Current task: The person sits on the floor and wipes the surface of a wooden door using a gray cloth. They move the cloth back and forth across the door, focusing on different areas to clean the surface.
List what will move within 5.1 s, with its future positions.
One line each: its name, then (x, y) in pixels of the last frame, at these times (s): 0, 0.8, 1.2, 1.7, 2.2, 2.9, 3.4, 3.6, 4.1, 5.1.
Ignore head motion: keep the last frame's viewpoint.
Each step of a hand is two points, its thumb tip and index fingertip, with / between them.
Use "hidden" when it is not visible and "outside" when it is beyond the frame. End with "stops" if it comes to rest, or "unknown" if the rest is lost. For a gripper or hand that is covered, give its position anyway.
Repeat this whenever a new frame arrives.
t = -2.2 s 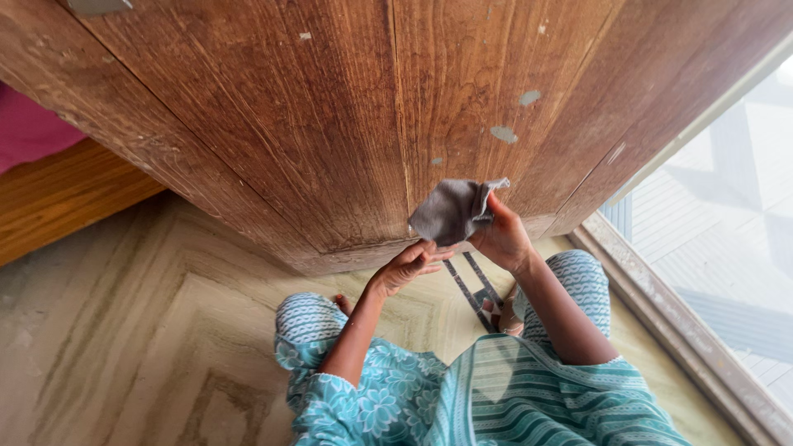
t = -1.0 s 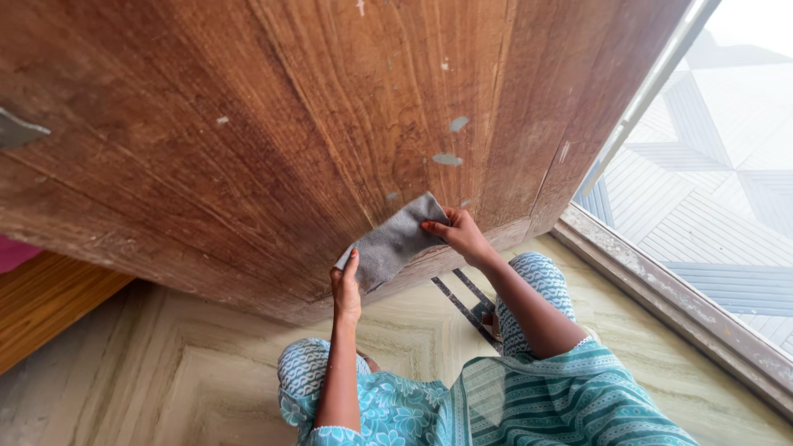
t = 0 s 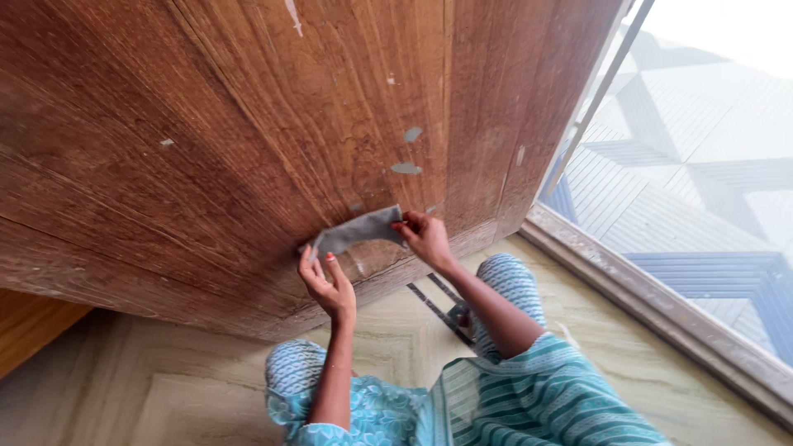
gray cloth: (359, 229) (402, 122) outside (274, 152) (292, 107) outside (499, 116) (490, 136) (443, 151) (395, 181)
left hand: (331, 257)/(309, 249) (426, 154)/(423, 99) (436, 18)/outside (335, 166)/(263, 120) (347, 143)/(293, 73) (503, 44)/outside (508, 155)/(526, 105) (489, 171)/(511, 128) (420, 201)/(424, 162) (383, 256)/(363, 230)
right hand: (398, 225)/(396, 222) (434, 186)/(426, 183) (440, 190)/(432, 187) (481, 189)/(470, 186) (421, 209)/(411, 209) (442, 195)/(432, 191) (531, 152)/(531, 135) (512, 155)/(515, 139) (440, 171)/(451, 142) (377, 201)/(394, 167)

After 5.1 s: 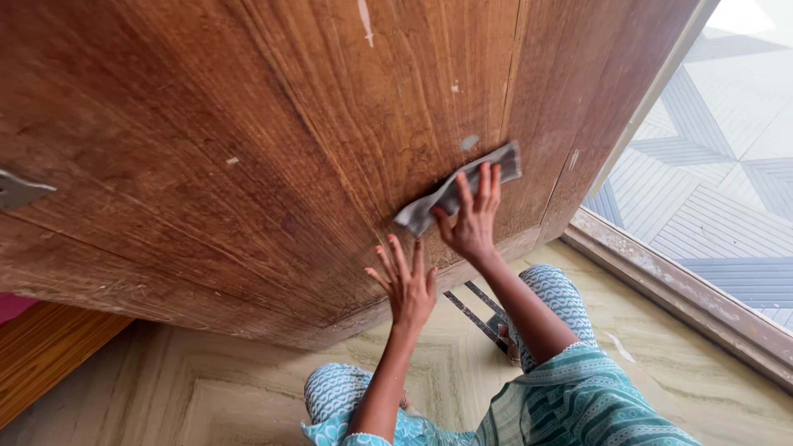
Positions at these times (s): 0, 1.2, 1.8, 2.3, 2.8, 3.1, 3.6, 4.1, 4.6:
gray cloth: (458, 190) hidden (661, 18) (318, 217) (162, 88) outside (629, 66) (467, 190) (383, 222)
left hand: (436, 265)/(417, 237) (366, 288)/(306, 274) (367, 287)/(299, 275) (367, 286)/(303, 271) (364, 290)/(303, 273) (361, 288)/(298, 273) (363, 282)/(297, 275) (366, 278)/(298, 275) (372, 276)/(296, 283)

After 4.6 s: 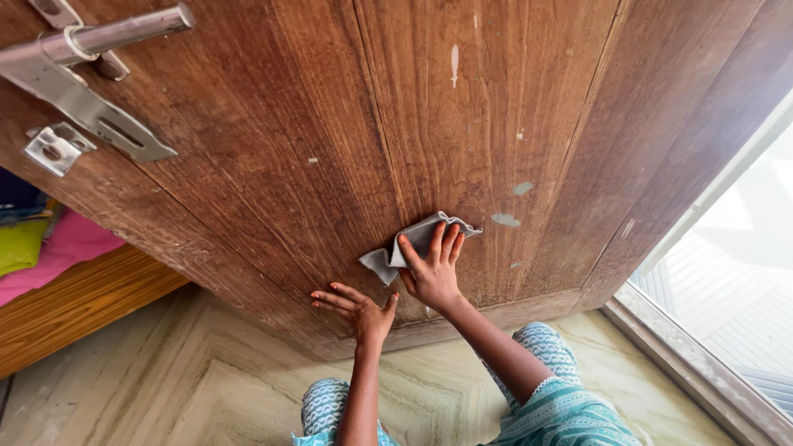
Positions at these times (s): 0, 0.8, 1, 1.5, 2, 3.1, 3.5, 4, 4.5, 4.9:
gray cloth: (420, 243) (607, 202) (580, 216) (449, 235) (442, 228) (425, 245) (426, 272) (413, 248) (409, 254) (413, 269)
left hand: (399, 292)/(330, 284) (397, 293)/(329, 282) (398, 292)/(331, 281) (399, 291)/(336, 284) (427, 263)/(420, 239) (436, 260)/(418, 240) (435, 289)/(424, 267) (421, 265)/(407, 243) (420, 266)/(402, 247) (418, 285)/(406, 265)
right hand: (401, 267)/(403, 236) (580, 212)/(625, 195) (556, 223)/(603, 212) (414, 247)/(463, 220) (416, 237)/(458, 214) (433, 255)/(441, 232) (432, 286)/(441, 257) (418, 258)/(433, 232) (417, 264)/(424, 238) (417, 286)/(420, 258)

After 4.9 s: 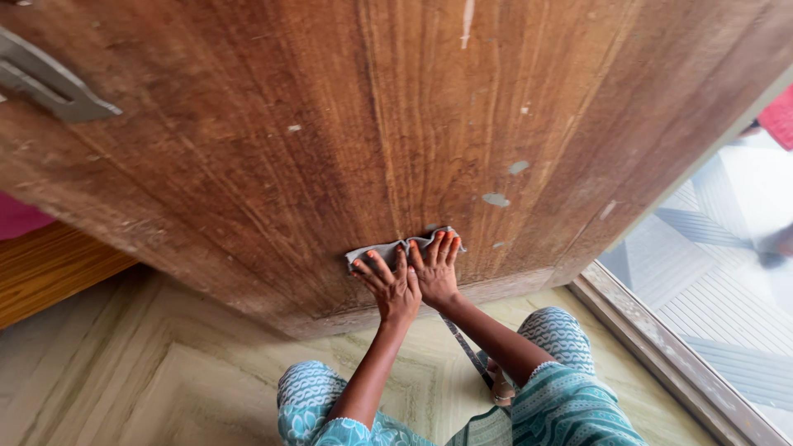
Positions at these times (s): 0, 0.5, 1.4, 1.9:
gray cloth: (405, 250) (370, 236) (359, 269) (427, 254)
left hand: (411, 268)/(398, 247) (375, 254)/(358, 228) (371, 282)/(339, 275) (441, 265)/(417, 250)
right hand: (409, 268)/(413, 239) (373, 248)/(388, 218) (370, 287)/(353, 268) (437, 267)/(434, 243)

